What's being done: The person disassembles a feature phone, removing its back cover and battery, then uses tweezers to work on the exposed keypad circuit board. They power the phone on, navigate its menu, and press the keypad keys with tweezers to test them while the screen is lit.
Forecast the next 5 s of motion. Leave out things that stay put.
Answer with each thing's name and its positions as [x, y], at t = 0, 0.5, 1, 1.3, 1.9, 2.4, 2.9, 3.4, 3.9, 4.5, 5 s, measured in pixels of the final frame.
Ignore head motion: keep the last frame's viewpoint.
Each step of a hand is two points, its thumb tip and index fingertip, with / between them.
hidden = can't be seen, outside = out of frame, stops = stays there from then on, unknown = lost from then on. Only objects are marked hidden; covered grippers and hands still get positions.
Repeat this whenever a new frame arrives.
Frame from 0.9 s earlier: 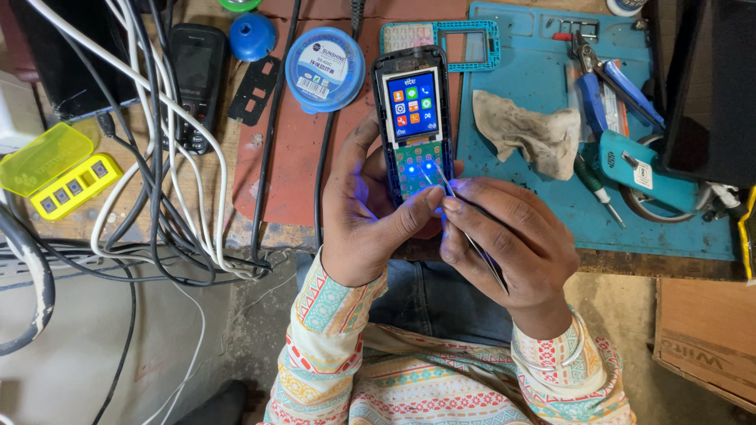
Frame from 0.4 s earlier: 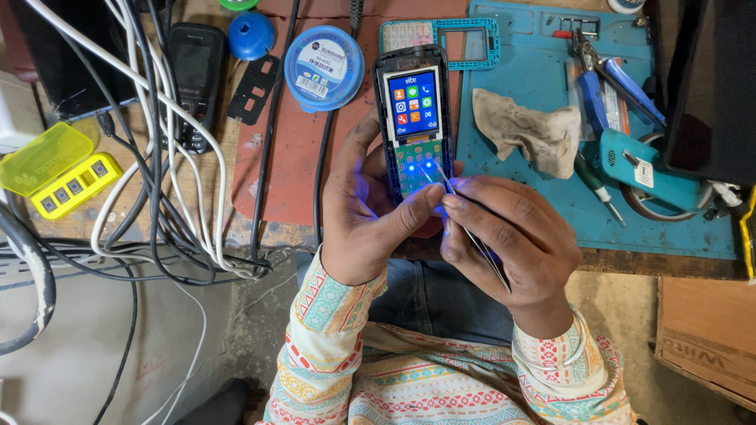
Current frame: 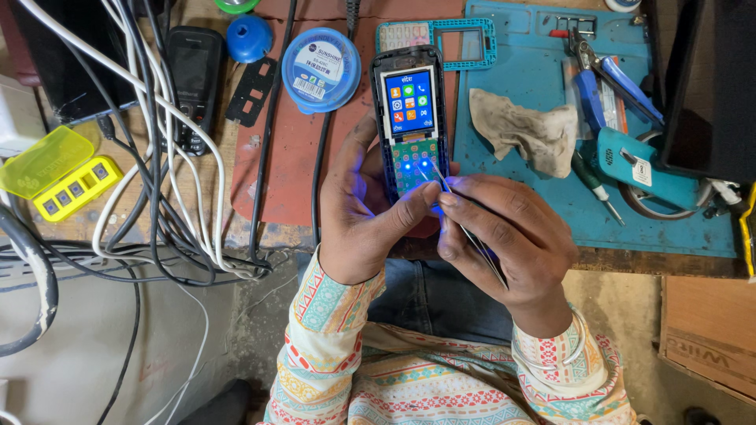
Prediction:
right hand: [435, 224]/[450, 197] [437, 221]/[451, 196] [436, 219]/[451, 196] [437, 222]/[452, 196] [443, 221]/[455, 195] [440, 221]/[454, 195] [438, 222]/[452, 197] [443, 220]/[454, 196] [450, 211]/[457, 196] [452, 211]/[458, 195] [456, 208]/[458, 194]

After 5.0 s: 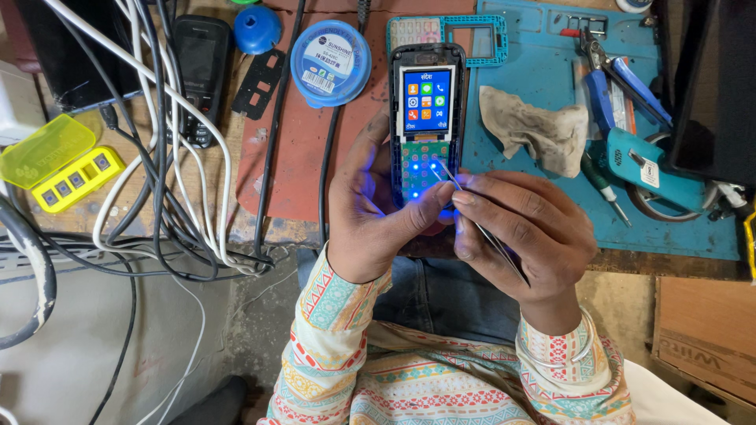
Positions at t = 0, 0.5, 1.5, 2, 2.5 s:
left hand: [447, 195]/[407, 108] [447, 193]/[409, 107] [450, 195]/[411, 106] [443, 193]/[411, 114] [430, 184]/[401, 106]
right hand: [462, 207]/[465, 192] [458, 209]/[465, 191] [461, 215]/[469, 192] [479, 210]/[491, 187] unknown

